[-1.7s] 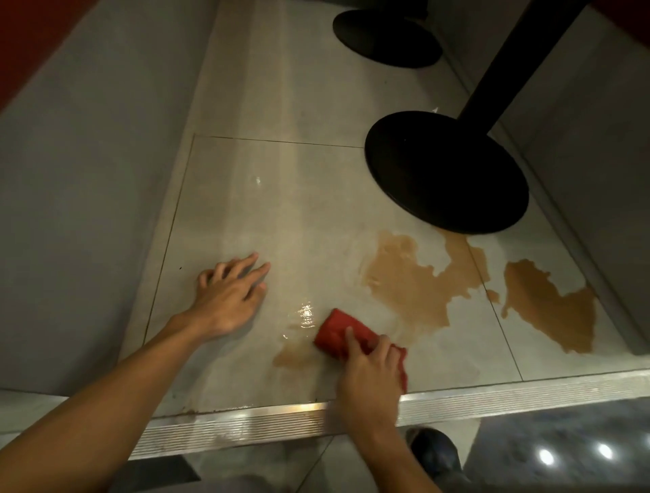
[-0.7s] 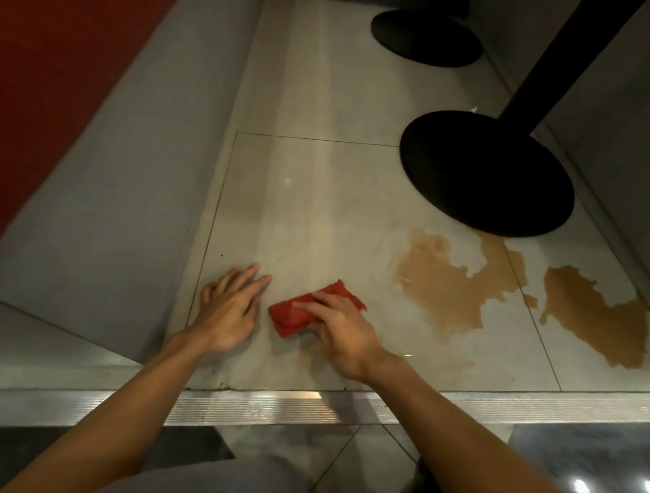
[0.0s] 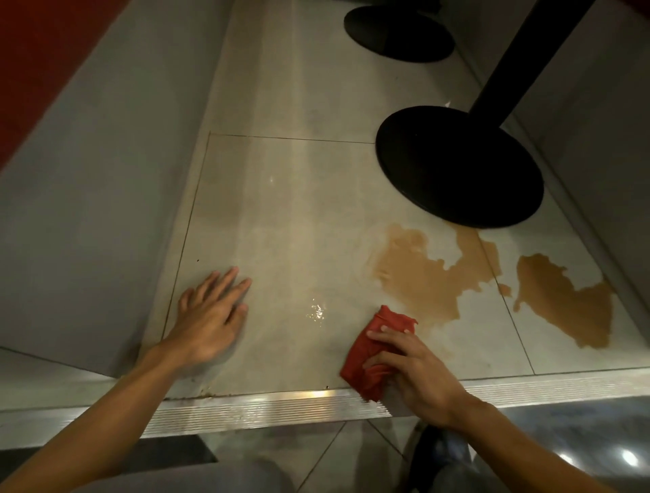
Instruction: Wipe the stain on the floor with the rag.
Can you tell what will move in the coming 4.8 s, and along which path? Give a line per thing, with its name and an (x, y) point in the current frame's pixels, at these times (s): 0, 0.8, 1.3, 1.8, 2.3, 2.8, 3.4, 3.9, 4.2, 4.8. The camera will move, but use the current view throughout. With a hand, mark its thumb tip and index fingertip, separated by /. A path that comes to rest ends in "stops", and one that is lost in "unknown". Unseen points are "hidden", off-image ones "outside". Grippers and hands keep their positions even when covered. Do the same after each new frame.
red rag: (375, 352) (448, 339) (346, 331) (390, 359) (305, 339) (357, 365) (418, 181) (370, 223) (389, 217) (379, 246)
left hand: (244, 302)/(248, 278) (288, 304)/(295, 280) (287, 301)/(294, 280) (283, 300)/(292, 279) (284, 296)/(295, 281) (276, 299)/(285, 285) (335, 283)/(325, 245) (333, 282)/(326, 244) (333, 283)/(326, 245) (326, 278)/(325, 246)
right hand: (393, 376)/(364, 363) (434, 352)/(445, 335) (339, 344)/(341, 316) (398, 384)/(376, 355) (298, 357)/(291, 336) (373, 356)/(355, 358) (428, 182)/(423, 187) (371, 234)/(360, 220) (400, 226)/(388, 213) (388, 258)/(367, 246)

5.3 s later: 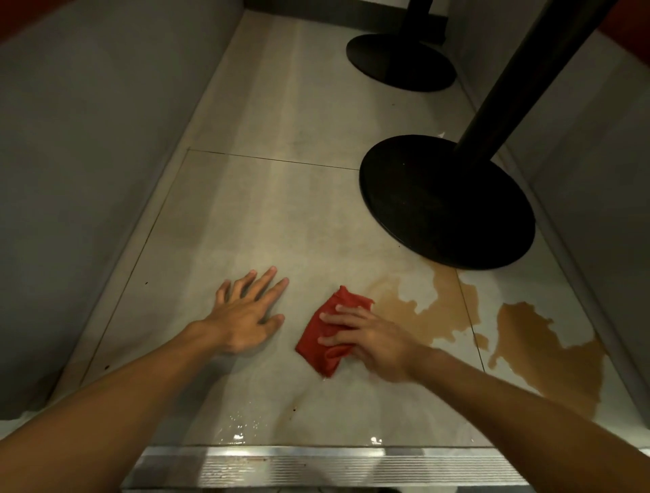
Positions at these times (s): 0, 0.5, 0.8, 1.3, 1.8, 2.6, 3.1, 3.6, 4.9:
red rag: (331, 330) (305, 366) (316, 347) (315, 401) (363, 382) (380, 335) (424, 237) (375, 275) (344, 325)
left hand: (283, 313)/(287, 277) (283, 313)/(286, 277) (283, 314)/(286, 279) (283, 315)/(286, 279) (281, 316)/(285, 280) (369, 296)/(375, 295) (329, 283)/(328, 264) (320, 283)/(330, 261) (307, 280)/(325, 259)
right hand: (348, 343)/(320, 331) (316, 391)/(292, 370) (328, 367)/(304, 349) (331, 424)/(308, 413) (373, 403)/(355, 395) (376, 312)/(371, 302) (431, 244)/(431, 237) (374, 289)/(356, 273) (357, 344)/(333, 333)

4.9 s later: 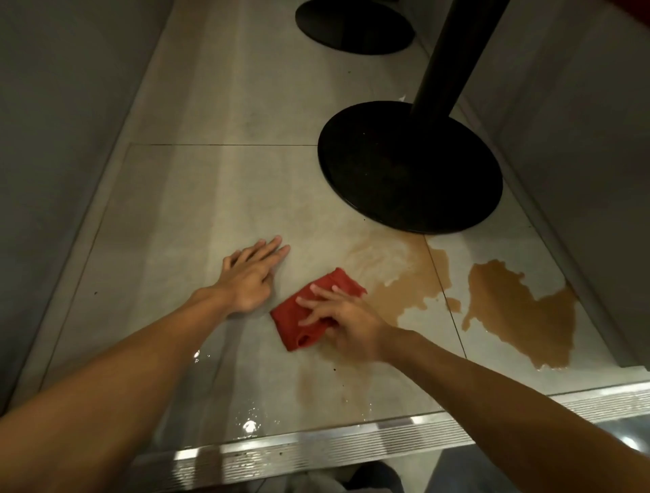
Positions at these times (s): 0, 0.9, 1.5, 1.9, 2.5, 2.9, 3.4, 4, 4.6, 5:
red rag: (312, 308) (321, 315) (242, 308) (337, 351) (250, 283) (344, 338) (313, 351) (184, 348) (358, 378) (340, 338)
left hand: (270, 267)/(287, 242) (320, 314)/(341, 281) (237, 329)/(233, 304) (342, 366)/(337, 338) (244, 291)/(248, 278) (356, 349)/(363, 329) (323, 360)/(327, 338) (183, 362)/(181, 348) (364, 393)/(369, 372) (347, 348)/(348, 332)
right hand: (327, 325)/(301, 317) (314, 318)/(320, 302) (380, 333)/(372, 323) (403, 333)/(389, 320) (406, 335)/(396, 312) (408, 340)/(399, 311) (401, 335)/(397, 313) (382, 338)/(376, 315) (396, 344)/(388, 318) (420, 339)/(406, 317)

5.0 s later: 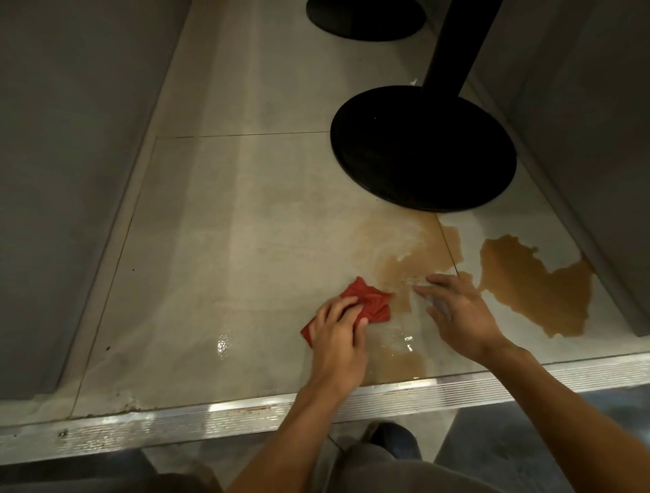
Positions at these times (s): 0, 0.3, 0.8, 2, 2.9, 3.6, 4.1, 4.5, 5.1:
red rag: (354, 307) (406, 342) (333, 344) (377, 319) (463, 299) (404, 334) (310, 325) (379, 260) (287, 325)
left hand: (361, 316)/(362, 302) (411, 349)/(422, 340) (329, 353)/(342, 353) (388, 324)/(381, 314) (310, 251)/(316, 250) (277, 279)/(271, 253) (273, 278)/(271, 254) (242, 280)/(241, 259) (217, 292)/(206, 263)
right hand: (431, 310)/(418, 289) (442, 309)/(428, 293) (442, 309)/(427, 294) (429, 309)/(420, 292) (452, 283)/(447, 275) (395, 349)/(414, 327) (318, 349)/(322, 322) (395, 276)/(390, 257) (304, 330)/(292, 310)

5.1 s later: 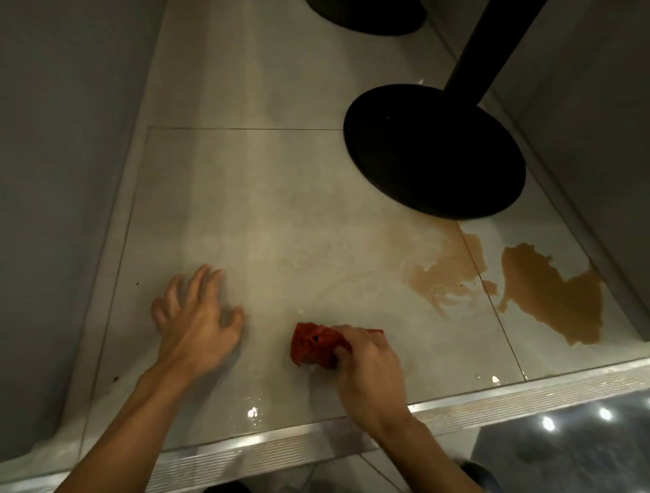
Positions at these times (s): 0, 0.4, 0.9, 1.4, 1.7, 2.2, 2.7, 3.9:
red rag: (323, 345) (327, 249) (332, 334) (420, 344) (462, 345) (361, 358) (354, 346) (394, 358)
left hand: (239, 308)/(222, 274) (235, 315)/(215, 280) (234, 315)/(214, 281) (249, 315)/(234, 281) (268, 320)/(256, 281) (268, 320)/(255, 281) (259, 317)/(257, 284) (257, 313)/(257, 285)
right hand: (342, 350)/(326, 328) (334, 256)/(321, 241) (353, 351)/(326, 345) (445, 348)/(427, 337) (480, 364)/(475, 345) (366, 390)/(372, 350) (379, 354)/(358, 335) (421, 365)/(394, 349)

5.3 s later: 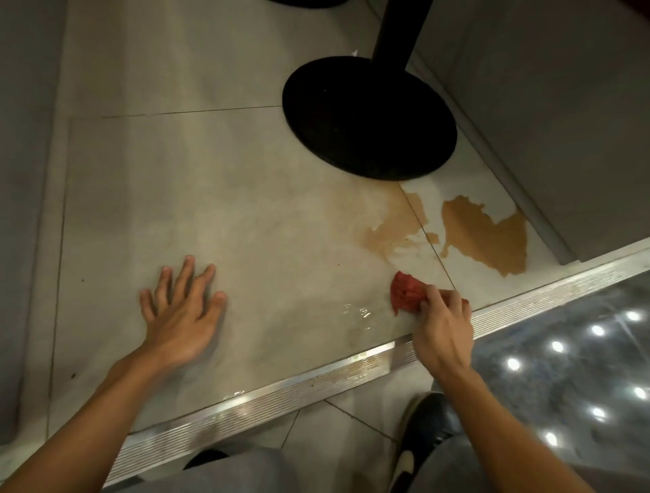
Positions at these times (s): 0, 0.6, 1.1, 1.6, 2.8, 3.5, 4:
red rag: (412, 294) (272, 330) (361, 303) (254, 350) (483, 182) (407, 183) (350, 173)
left hand: (221, 294)/(213, 266) (220, 292)/(214, 265) (215, 290)/(214, 265) (209, 291)/(212, 265) (330, 207)/(329, 199) (344, 204)/(330, 191) (342, 205)/(332, 187)
right hand: (427, 305)/(424, 293) (291, 347)/(283, 321) (366, 314)/(364, 295) (273, 372)/(244, 347) (493, 173)/(481, 163) (412, 185)/(404, 178) (356, 190)/(348, 175)

